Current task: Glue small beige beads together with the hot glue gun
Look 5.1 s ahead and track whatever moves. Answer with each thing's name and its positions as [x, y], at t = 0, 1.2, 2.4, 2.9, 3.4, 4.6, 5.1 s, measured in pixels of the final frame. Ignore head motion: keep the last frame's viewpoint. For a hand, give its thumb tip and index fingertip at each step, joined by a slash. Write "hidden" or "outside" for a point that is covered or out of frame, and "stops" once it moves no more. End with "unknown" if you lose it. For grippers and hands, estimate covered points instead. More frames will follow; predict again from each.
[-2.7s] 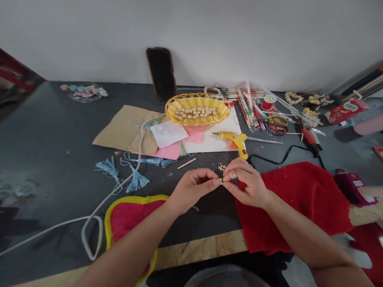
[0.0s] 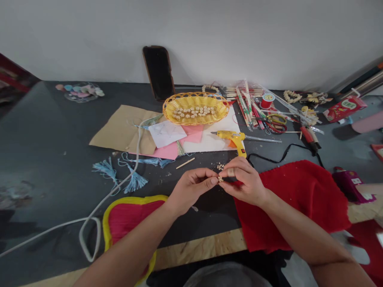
yellow hot glue gun: [233, 138] [233, 138] [233, 138] [233, 138] [235, 141] [244, 162] [242, 163]
small beige bead cluster: [220, 179] [220, 180] [218, 182] [207, 166] [207, 166] [203, 166] [204, 168]
left hand: [221, 179]/[219, 183] [221, 179]/[218, 184] [219, 180]/[217, 186] [206, 165]/[205, 170] stops
right hand: [220, 181]/[221, 177] [220, 181]/[222, 178] [219, 183]/[220, 180] [241, 154]/[239, 151] [245, 150]/[244, 143] [252, 173]/[240, 183] [251, 176]/[243, 186]

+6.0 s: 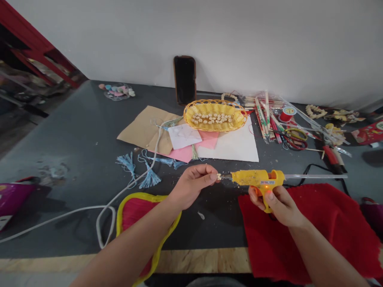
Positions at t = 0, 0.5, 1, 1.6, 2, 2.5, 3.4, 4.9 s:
yellow hot glue gun: [262, 180] [259, 178] [250, 147] stops
small beige bead cluster: [218, 176] [217, 174] [217, 174] [220, 175] [222, 180] [229, 188] stops
left hand: [219, 175]/[217, 179] [217, 173]/[215, 175] [217, 173]/[216, 176] [219, 175]/[218, 177] [223, 179]/[220, 182] [229, 187]/[227, 191] [229, 188]/[227, 191] [234, 191]/[234, 197]
right hand: [268, 193]/[254, 201] [266, 188]/[253, 192] [264, 152]/[260, 148] [234, 173]/[237, 175] [235, 175]/[236, 178] [235, 189]/[233, 191] [234, 193]/[233, 195] [232, 193]/[231, 185]

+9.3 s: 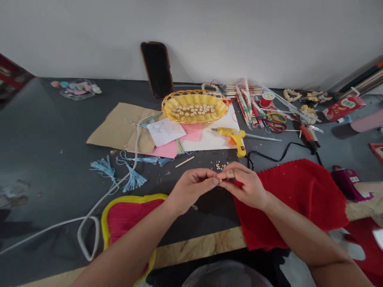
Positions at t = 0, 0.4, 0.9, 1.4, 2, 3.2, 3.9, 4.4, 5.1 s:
small beige bead cluster: [220, 180] [220, 180] [220, 179] [220, 179] [225, 176] [220, 179] [219, 179] [225, 169] [221, 177]
left hand: [222, 180]/[222, 184] [220, 179]/[220, 184] [221, 179]/[222, 183] [221, 179]/[222, 181] [221, 182]/[221, 177] [221, 179]/[220, 184] [221, 178]/[219, 184] [219, 178]/[217, 175] [218, 177]/[217, 179]
right hand: [221, 183]/[217, 178] [220, 184]/[217, 178] [222, 182]/[218, 178] [222, 183]/[218, 178] [225, 179]/[225, 175] [221, 183]/[219, 179] [221, 181]/[218, 179] [228, 171]/[226, 168] [223, 179]/[223, 177]

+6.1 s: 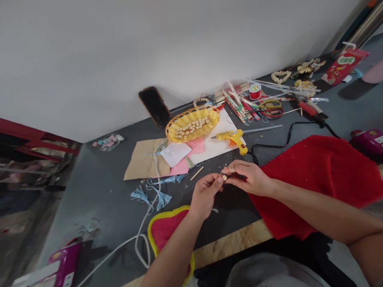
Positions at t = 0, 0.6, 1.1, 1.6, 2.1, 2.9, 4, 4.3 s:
right hand: [227, 182]/[223, 175] [228, 182]/[226, 179] [227, 181]/[226, 180] [227, 181]/[224, 179] [230, 178]/[226, 177] [236, 166]/[237, 174] [230, 178]/[228, 176] [229, 179]/[227, 176]

